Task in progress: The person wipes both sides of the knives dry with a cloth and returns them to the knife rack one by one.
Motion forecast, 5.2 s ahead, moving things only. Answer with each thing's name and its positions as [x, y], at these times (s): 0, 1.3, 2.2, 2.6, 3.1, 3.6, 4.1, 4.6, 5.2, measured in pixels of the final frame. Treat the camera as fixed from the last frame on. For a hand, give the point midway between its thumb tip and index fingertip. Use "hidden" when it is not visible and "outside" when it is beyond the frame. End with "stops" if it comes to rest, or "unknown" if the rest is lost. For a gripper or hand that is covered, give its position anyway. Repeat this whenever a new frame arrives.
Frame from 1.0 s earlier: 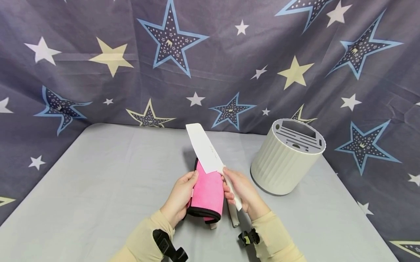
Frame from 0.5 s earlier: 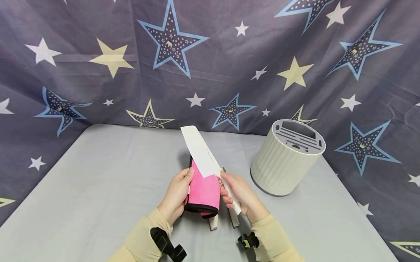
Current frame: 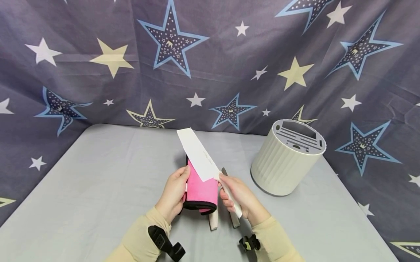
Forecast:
white cleaver: [208, 167] [205, 176] [211, 182] [213, 182] [214, 180] [215, 170] [212, 165] [212, 162] [196, 136]
pink cloth with black trim: [201, 187] [182, 174] [175, 164] [170, 161] [165, 158] [175, 163] [188, 167] [198, 170] [200, 172]
left hand: [189, 167] [171, 153] [161, 150] [155, 149] [150, 148] [159, 150] [179, 153] [192, 156] [198, 159]
right hand: [214, 180] [215, 187] [222, 192] [225, 193] [227, 189] [223, 180] [216, 177] [210, 177] [206, 179]

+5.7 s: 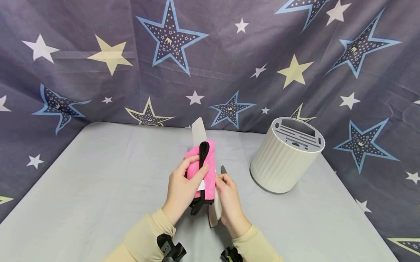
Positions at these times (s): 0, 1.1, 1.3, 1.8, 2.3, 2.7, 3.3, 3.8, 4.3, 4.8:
white cleaver: [199, 134] [212, 148] [215, 148] [215, 147] [211, 142] [207, 138] [204, 137] [212, 146] [217, 151] [220, 152]
pink cloth with black trim: [203, 172] [212, 190] [213, 192] [213, 190] [209, 185] [205, 181] [205, 179] [212, 190] [216, 197] [216, 204]
left hand: [200, 161] [212, 180] [213, 182] [209, 178] [202, 170] [198, 166] [198, 165] [207, 176] [211, 182] [209, 188]
right hand: [207, 177] [215, 172] [217, 171] [218, 168] [215, 171] [212, 172] [211, 172] [216, 169] [219, 167] [221, 166]

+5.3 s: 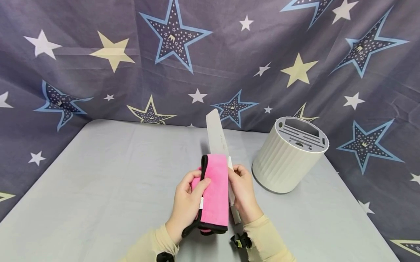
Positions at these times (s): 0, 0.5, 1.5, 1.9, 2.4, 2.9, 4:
white cleaver: [219, 145] [209, 141] [216, 150] [225, 151] [223, 152] [220, 155] [220, 147]
pink cloth with black trim: [213, 192] [210, 187] [199, 177] [200, 177] [204, 178] [205, 173] [211, 186]
left hand: [204, 178] [199, 172] [186, 165] [188, 163] [195, 162] [200, 159] [207, 171]
right hand: [220, 169] [216, 170] [214, 169] [214, 167] [211, 169] stops

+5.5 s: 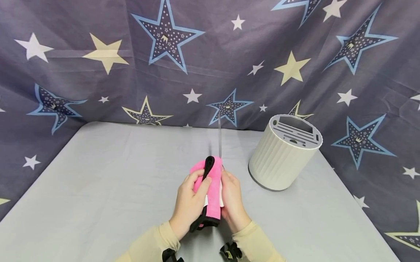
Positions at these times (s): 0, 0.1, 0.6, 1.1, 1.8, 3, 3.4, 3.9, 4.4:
white cleaver: [220, 148] [220, 148] [220, 149] [224, 155] [228, 152] [241, 127] [261, 115] [289, 113] [317, 111]
pink cloth with black trim: [209, 190] [209, 190] [209, 190] [215, 198] [217, 208] [206, 196] [192, 188] [185, 188] [180, 184]
left hand: [205, 174] [204, 174] [205, 174] [210, 181] [212, 190] [198, 182] [185, 175] [177, 175] [173, 170]
right hand: [211, 171] [210, 171] [210, 170] [214, 164] [220, 159] [244, 141] [268, 129] [301, 123] [337, 117]

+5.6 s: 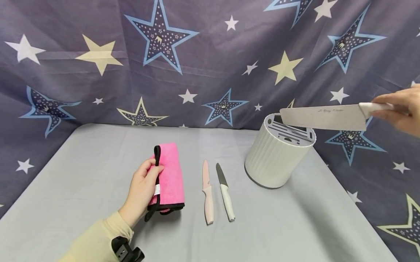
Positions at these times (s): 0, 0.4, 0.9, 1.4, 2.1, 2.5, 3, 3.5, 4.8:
white cleaver: [340, 117] [341, 115] [338, 115] [322, 117] [296, 124] [292, 126] [293, 126] [297, 123] [297, 123]
pink cloth with black trim: [168, 177] [168, 177] [168, 177] [169, 178] [167, 181] [165, 184] [166, 180] [168, 175] [170, 186]
left hand: [159, 164] [159, 164] [160, 165] [160, 166] [159, 169] [158, 170] [158, 166] [160, 162] [164, 173]
right hand: [367, 105] [369, 102] [359, 98] [333, 102] [296, 119] [291, 124] [293, 122] [286, 116] [229, 177]

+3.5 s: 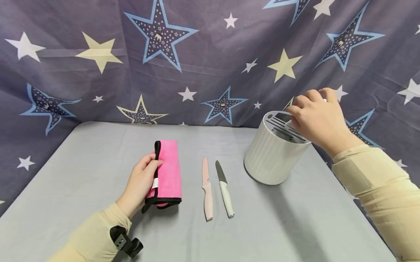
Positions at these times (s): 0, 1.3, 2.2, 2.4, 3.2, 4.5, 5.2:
pink cloth with black trim: [167, 172] [170, 183] [173, 190] [174, 191] [174, 189] [176, 167] [187, 160]
small knife with pale green handle and dark blade: [224, 187] [224, 187] [224, 186] [224, 186] [225, 182] [218, 181] [209, 183]
left hand: [159, 159] [163, 170] [167, 176] [168, 177] [169, 174] [174, 167] [180, 168]
right hand: [285, 114] [228, 174] [219, 191] [219, 191] [223, 186] [218, 186] [213, 189]

